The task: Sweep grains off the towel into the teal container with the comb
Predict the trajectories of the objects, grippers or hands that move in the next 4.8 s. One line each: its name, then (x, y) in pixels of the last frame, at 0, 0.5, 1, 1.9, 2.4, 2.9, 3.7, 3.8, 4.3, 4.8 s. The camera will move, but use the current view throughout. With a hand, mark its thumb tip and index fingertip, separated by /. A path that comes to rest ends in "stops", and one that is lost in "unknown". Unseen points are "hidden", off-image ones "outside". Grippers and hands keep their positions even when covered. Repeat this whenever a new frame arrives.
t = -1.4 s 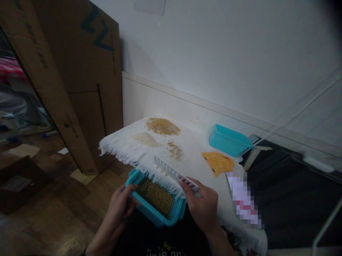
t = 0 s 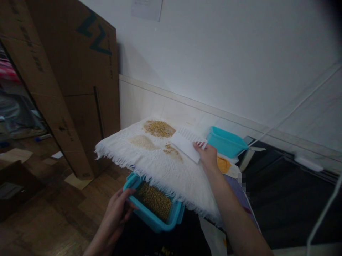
white plastic comb: (188, 144) (214, 149) (232, 153) (182, 145) (183, 143) (177, 146) (177, 148) (178, 149) stops
right hand: (193, 143)/(195, 144) (222, 153)/(221, 151) (238, 159)/(238, 157) (190, 146)/(190, 153) (190, 146)/(189, 152) (184, 149)/(182, 150) (185, 150)/(186, 156) (185, 150)/(186, 156) (185, 151)/(187, 158) (185, 151)/(187, 159)

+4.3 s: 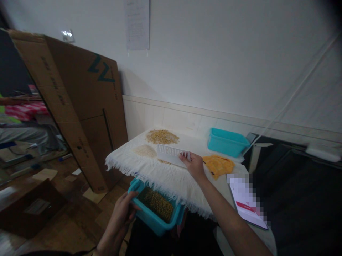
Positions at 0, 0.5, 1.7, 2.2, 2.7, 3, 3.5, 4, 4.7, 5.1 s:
white plastic comb: (173, 156) (173, 156) (173, 158) (172, 159) (171, 160) (171, 160) (178, 163) (181, 165) (177, 169) (176, 165)
right hand: (179, 155)/(183, 162) (179, 155)/(183, 162) (179, 156)/(180, 159) (178, 156)/(180, 159) (177, 157)/(179, 161) (177, 157)/(178, 160) (184, 159)/(186, 162) (186, 164)/(188, 168) (183, 170)/(185, 174) (181, 166)/(183, 168)

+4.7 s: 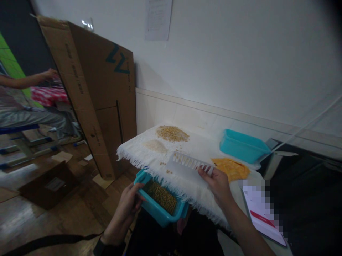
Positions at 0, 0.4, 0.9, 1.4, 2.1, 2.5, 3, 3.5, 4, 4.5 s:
white plastic comb: (190, 167) (189, 164) (184, 163) (183, 165) (179, 166) (178, 166) (181, 163) (179, 169) (201, 159) (197, 162)
teal container with grains: (161, 198) (160, 199) (158, 198) (156, 196) (155, 195) (155, 195) (155, 195) (154, 195) (156, 195) (158, 196)
right hand: (197, 170)/(197, 173) (195, 165)/(195, 167) (192, 165)/(192, 167) (191, 167)/(190, 169) (187, 167)/(186, 170) (185, 167)/(185, 168) (187, 165)/(187, 168) (189, 169)/(189, 170) (208, 161)/(208, 164) (204, 166)/(203, 169)

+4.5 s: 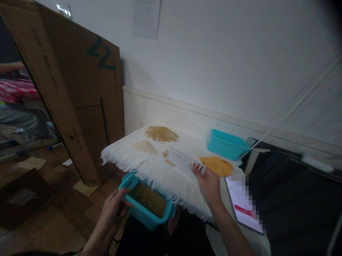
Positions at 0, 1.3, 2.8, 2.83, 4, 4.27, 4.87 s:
white plastic comb: (186, 163) (186, 170) (181, 164) (181, 163) (174, 170) (172, 174) (195, 159)
right hand: (193, 166)/(192, 169) (194, 173)/(193, 174) (188, 168)/(187, 170) (188, 167)/(187, 169) (181, 174)/(180, 173) (179, 179)/(177, 177) (200, 161)/(200, 162)

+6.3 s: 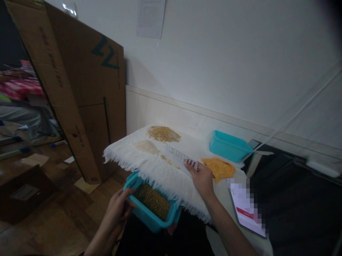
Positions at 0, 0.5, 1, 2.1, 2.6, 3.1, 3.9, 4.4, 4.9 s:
white plastic comb: (181, 159) (178, 161) (182, 163) (184, 169) (181, 168) (182, 171) (179, 180) (176, 170) (176, 168)
right hand: (186, 163)/(185, 164) (184, 165)/(183, 166) (188, 166)/(186, 168) (190, 173)/(189, 172) (188, 172)/(186, 171) (189, 175)/(187, 174) (185, 186)/(182, 183) (182, 175)/(181, 173) (181, 173)/(180, 171)

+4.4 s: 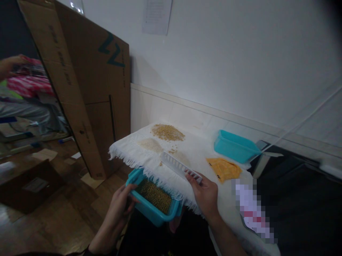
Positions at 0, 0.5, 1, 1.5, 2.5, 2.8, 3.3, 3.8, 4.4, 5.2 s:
white plastic comb: (181, 169) (181, 166) (181, 166) (180, 170) (176, 169) (174, 173) (190, 166) (194, 154) (189, 145) (183, 145)
teal container with grains: (153, 197) (153, 197) (153, 197) (153, 197) (153, 197) (152, 197) (153, 197) (152, 198) (152, 196) (145, 188)
left hand: (138, 184)/(135, 190) (138, 183)/(135, 189) (137, 184)/(134, 190) (137, 184)/(134, 189) (137, 184)/(135, 189) (137, 184)/(134, 189) (137, 183)/(134, 189) (136, 183)/(133, 189) (137, 183)/(134, 188) (134, 178)/(131, 187)
right hand: (187, 174)/(186, 172) (186, 171)/(184, 170) (186, 172)/(185, 171) (186, 176)/(184, 174) (184, 173)/(182, 173) (182, 178)/(180, 176) (197, 166)/(198, 164) (200, 154)/(203, 153) (193, 142)/(196, 143) (187, 144)/(188, 145)

